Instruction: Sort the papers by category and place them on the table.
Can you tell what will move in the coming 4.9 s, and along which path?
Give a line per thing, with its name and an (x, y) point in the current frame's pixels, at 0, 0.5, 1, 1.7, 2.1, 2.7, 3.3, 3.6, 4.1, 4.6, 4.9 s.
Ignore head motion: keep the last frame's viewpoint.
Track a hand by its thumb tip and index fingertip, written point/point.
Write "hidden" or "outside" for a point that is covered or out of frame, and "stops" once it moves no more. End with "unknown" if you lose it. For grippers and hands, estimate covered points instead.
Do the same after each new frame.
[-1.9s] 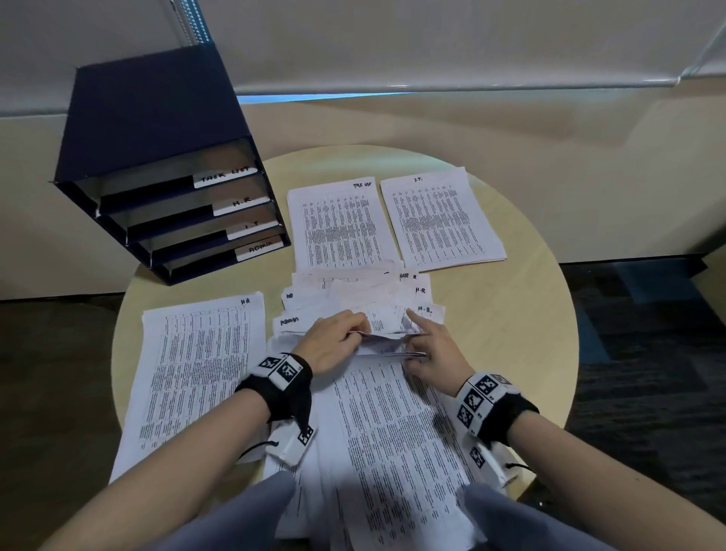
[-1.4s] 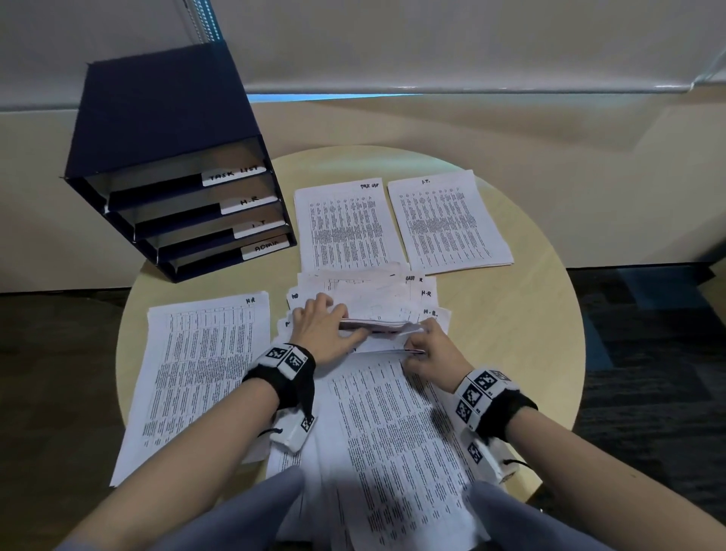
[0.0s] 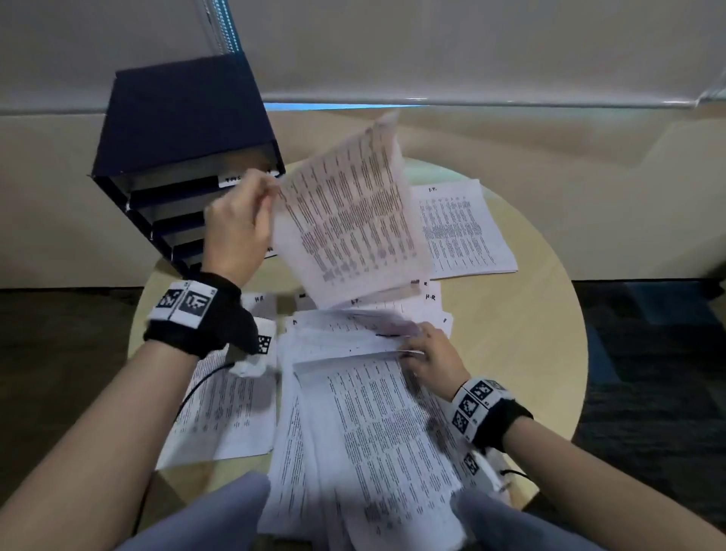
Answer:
printed sheets marked H.R.: (383, 449) (424, 435) (390, 429) (394, 431) (395, 434) (372, 412) (354, 409) (354, 410) (353, 407) (342, 382) (349, 395)
printed sheet marked H.R.: (352, 216) (339, 305) (357, 318) (353, 321) (355, 326) hidden hidden hidden hidden hidden hidden
printed sheet marked H.R.: hidden hidden hidden hidden hidden hidden (415, 287) (417, 288) (405, 265) (433, 248) (447, 211)
left hand: (268, 193)/(272, 188) (277, 265)/(279, 270) (309, 310)/(310, 311) (322, 324)/(321, 336) (329, 332)/(331, 325) (335, 348)/(339, 322) (318, 351)/(320, 311) (317, 351)/(319, 321) (313, 345)/(317, 319) (300, 319)/(280, 273) (306, 321)/(320, 318)
right hand: (404, 362)/(397, 356) (458, 338)/(453, 342) (414, 334)/(417, 333) (409, 338)/(412, 336) (422, 342)/(429, 303) (418, 328)/(422, 318) (440, 297)/(428, 290) (437, 299)/(437, 301) (452, 266)/(455, 269) (516, 207)/(508, 197) (572, 178)/(577, 176)

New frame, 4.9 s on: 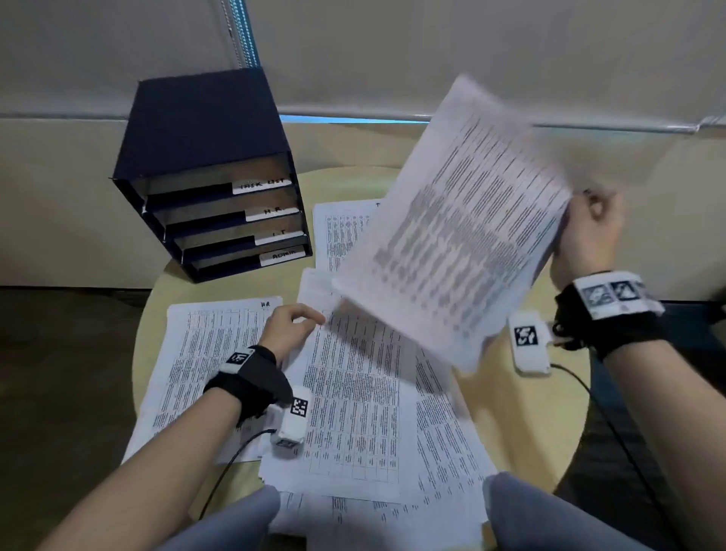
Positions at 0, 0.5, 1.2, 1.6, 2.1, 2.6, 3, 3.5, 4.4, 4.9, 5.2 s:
printed sheets marked H.R.: (352, 403) (363, 402) (370, 411) (361, 415) (363, 412) (360, 410) (370, 279) (369, 279) (325, 239) (227, 361) (237, 364)
printed sheet marked H.R.: (454, 225) (370, 395) (373, 414) (363, 421) (366, 415) (362, 413) hidden hidden hidden hidden hidden
left hand: (311, 327)/(326, 325) (327, 317)/(307, 327) (319, 317)/(319, 318) (312, 301)/(305, 318) (304, 308)/(293, 320) (321, 337)/(326, 318) (323, 245)/(263, 180) (318, 282)/(306, 251) (284, 270)/(278, 264) (178, 373)/(176, 363) (200, 355)/(187, 334)
right hand: (577, 197)/(581, 195) (427, 327)/(436, 321) (439, 359)/(443, 357) (421, 356)/(433, 353) (424, 348)/(433, 352) (418, 354)/(427, 335) (424, 277)/(422, 267) (392, 276)/(410, 254) (395, 299)/(400, 283) (427, 350)/(426, 346) (433, 346)/(429, 349)

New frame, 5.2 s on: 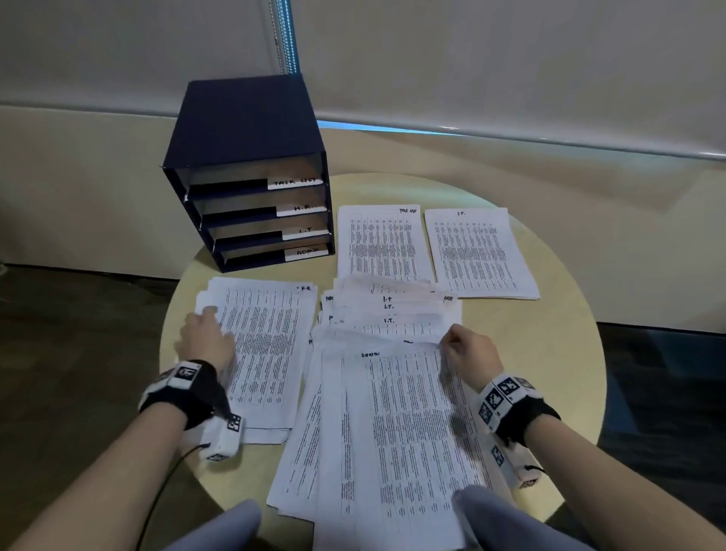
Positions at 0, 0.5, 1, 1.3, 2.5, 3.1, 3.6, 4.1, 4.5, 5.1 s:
printed sheet marked Admin: (417, 441) (421, 467) (406, 470) (399, 473) (409, 463) (398, 465) (403, 457) (404, 451) (419, 417) (392, 407)
printed sheet marked Admin: hidden hidden hidden hidden hidden (390, 347) (403, 346) (366, 192) (371, 309) (386, 307)
left hand: (225, 338)/(215, 318) (347, 363)/(345, 352) (362, 358)/(358, 359) (361, 366)/(366, 360) (362, 345)/(366, 332) (346, 337)/(351, 324) (362, 337)/(360, 342) (290, 187)/(287, 187) (337, 301)/(335, 304) (346, 314)/(344, 314)
right hand: (449, 348)/(445, 351) (457, 382)/(444, 383) (441, 382)/(433, 379) (440, 389)/(431, 386) (434, 389)/(428, 390) (425, 395)/(421, 394) (424, 385)/(419, 384) (445, 350)/(439, 353) (456, 330)/(456, 335) (418, 337)/(422, 337)

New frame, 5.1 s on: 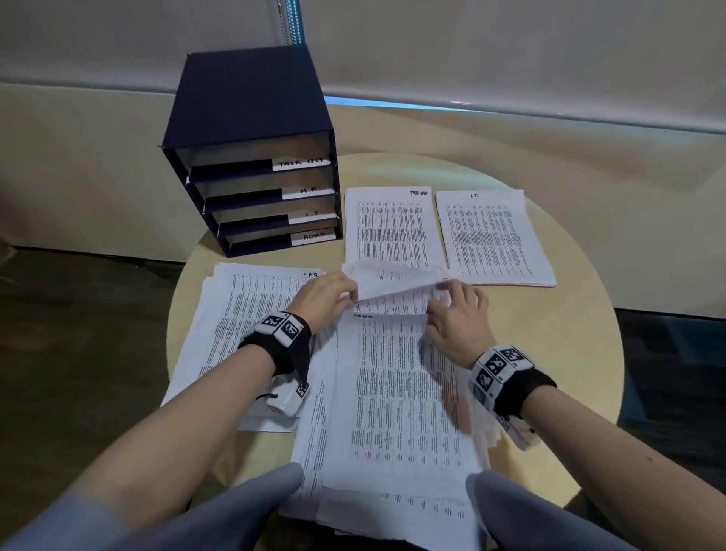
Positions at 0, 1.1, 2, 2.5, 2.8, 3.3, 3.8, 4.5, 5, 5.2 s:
printed sheet marked Admin: (406, 403) (405, 412) (413, 423) (415, 418) (410, 425) (396, 417) (400, 424) (402, 427) stops
printed sheet marked Admin: (397, 295) (388, 318) (392, 327) (405, 316) (396, 326) hidden hidden hidden hidden hidden
printed sheet marked Admin: hidden hidden hidden hidden hidden (367, 304) (373, 307) (387, 306) (368, 267) (325, 196)
left hand: (355, 302)/(353, 302) (362, 324)/(360, 320) (354, 329)/(355, 326) (339, 349)/(350, 344) (338, 309)/(346, 293) (354, 327)/(369, 315) (335, 311)/(344, 297) (355, 314)/(349, 298) (320, 236)/(329, 231) (271, 158)/(270, 157)
right hand: (430, 326)/(434, 326) (434, 331)/(428, 326) (437, 343)/(433, 339) (460, 335)/(450, 330) (453, 336)/(445, 338) (411, 329)/(400, 320) (410, 343)/(402, 339) (413, 346)/(407, 341) (420, 348)/(414, 344) (434, 338)/(426, 335)

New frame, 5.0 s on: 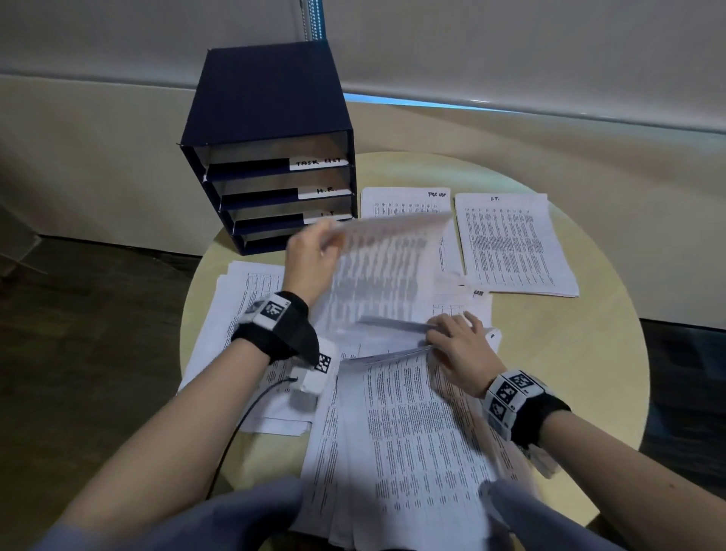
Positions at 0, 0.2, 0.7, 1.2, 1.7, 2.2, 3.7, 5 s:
printed sheet marked Admin: (417, 443) (419, 440) (437, 435) (421, 426) (419, 421) (406, 416) (413, 416) (417, 437)
printed sheet marked Admin: hidden hidden (419, 330) (396, 325) (396, 322) (378, 329) (378, 325) hidden
printed sheet marked Admin: (383, 273) (343, 199) (393, 303) (399, 306) (396, 306) (382, 317) (392, 318) hidden
left hand: (336, 240)/(345, 234) (289, 160)/(288, 159) (354, 291)/(358, 297) (354, 295)/(350, 295) (354, 292)/(345, 295) (351, 316)/(356, 313) (348, 301)/(357, 295) (382, 350)/(387, 344)
right hand: (434, 357)/(428, 353) (449, 347)/(441, 344) (465, 332)/(466, 338) (443, 330)/(446, 334) (441, 329)/(444, 330) (417, 324)/(413, 323) (429, 324)/(420, 316) (424, 344)/(408, 339)

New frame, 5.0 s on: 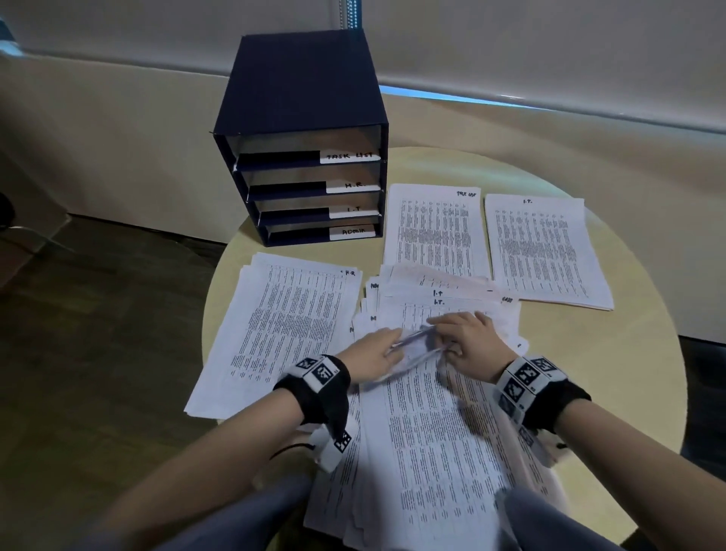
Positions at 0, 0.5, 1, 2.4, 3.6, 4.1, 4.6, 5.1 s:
printed sheet marked Admin: (437, 445) (437, 451) (437, 449) (436, 450) (474, 455) (453, 449) (449, 442) (445, 428)
printed sheet marked Admin: hidden hidden hidden hidden (450, 342) (419, 344) (409, 346) (408, 332)
printed sheet marked Admin: hidden hidden hidden hidden (469, 330) (433, 334) (422, 336) (423, 324)
left hand: (405, 353)/(409, 347) (381, 321)/(376, 310) (384, 317)/(382, 314) (394, 329)/(385, 327) (397, 305)/(391, 296) (380, 303)/(377, 303) (401, 328)/(396, 326) (373, 305)/(377, 301)
right hand: (449, 350)/(432, 344) (449, 356)/(435, 354) (449, 355)/(433, 351) (450, 363)/(445, 354) (487, 335)/(493, 345) (461, 353)/(462, 341) (447, 340)/(445, 334) (449, 328)/(444, 316)

